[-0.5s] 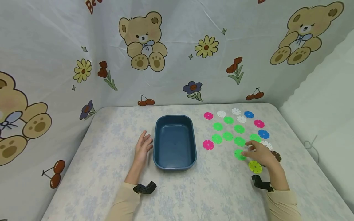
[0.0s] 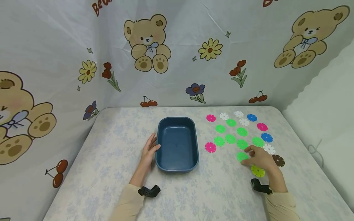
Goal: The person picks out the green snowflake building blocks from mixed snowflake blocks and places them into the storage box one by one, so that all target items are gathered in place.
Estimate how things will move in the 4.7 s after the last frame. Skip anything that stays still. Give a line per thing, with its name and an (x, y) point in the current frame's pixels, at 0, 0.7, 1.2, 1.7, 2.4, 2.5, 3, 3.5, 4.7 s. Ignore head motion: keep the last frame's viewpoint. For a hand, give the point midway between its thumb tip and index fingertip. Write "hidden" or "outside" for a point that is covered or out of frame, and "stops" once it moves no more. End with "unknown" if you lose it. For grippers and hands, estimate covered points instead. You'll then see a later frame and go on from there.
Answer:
green snowflake block: (243, 157) (243, 156) (239, 154) (214, 132) (181, 127) (180, 127) (174, 130) (171, 132) (171, 132)
right hand: (246, 158) (247, 157) (246, 152) (220, 131) (187, 125) (184, 126) (178, 128) (176, 131) (221, 134)

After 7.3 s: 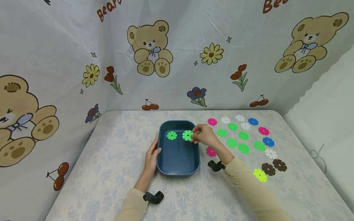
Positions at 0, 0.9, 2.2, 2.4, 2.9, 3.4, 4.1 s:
green snowflake block: (188, 136) (174, 142) (172, 144) stops
right hand: (194, 135) (178, 141) (176, 140) (176, 140) (176, 141) (176, 142) (188, 135)

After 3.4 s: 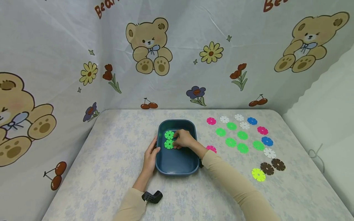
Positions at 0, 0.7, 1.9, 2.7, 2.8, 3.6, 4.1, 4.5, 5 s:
green snowflake block: (221, 132) (221, 132) (220, 132) (217, 131) (214, 130) (179, 141) (172, 152) (170, 154) (170, 154)
right hand: (175, 141) (187, 134) (225, 133) (223, 130) (221, 130) (185, 140) (177, 150) (176, 153) (175, 154)

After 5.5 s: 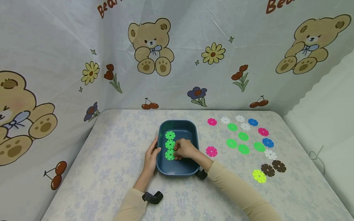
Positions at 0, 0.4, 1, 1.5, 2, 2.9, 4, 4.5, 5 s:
green snowflake block: (231, 143) (231, 143) (231, 143) (231, 143) (231, 143) (231, 143) (186, 145) (174, 160) (172, 166)
right hand: (176, 154) (176, 151) (218, 134) (237, 136) (235, 141) (236, 140) (191, 143) (178, 158) (177, 165)

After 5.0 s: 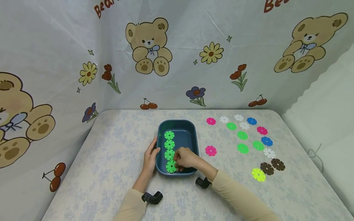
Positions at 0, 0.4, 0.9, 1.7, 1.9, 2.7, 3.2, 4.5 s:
green snowflake block: (243, 149) (243, 149) (243, 149) (243, 149) (243, 149) (243, 149) (243, 149) (183, 160)
right hand: (176, 165) (175, 165) (175, 163) (211, 142) (232, 139) (245, 148) (248, 147) (186, 157)

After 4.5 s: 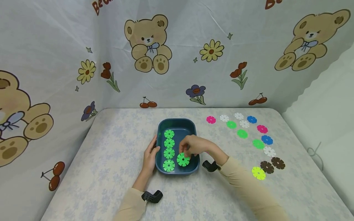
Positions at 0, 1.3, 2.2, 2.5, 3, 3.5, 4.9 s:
green snowflake block: (258, 144) (258, 144) (258, 144) (258, 144) (258, 144) (259, 144) (217, 136)
right hand: (186, 156) (184, 162) (223, 136) (255, 133) (264, 142) (263, 145) (223, 133)

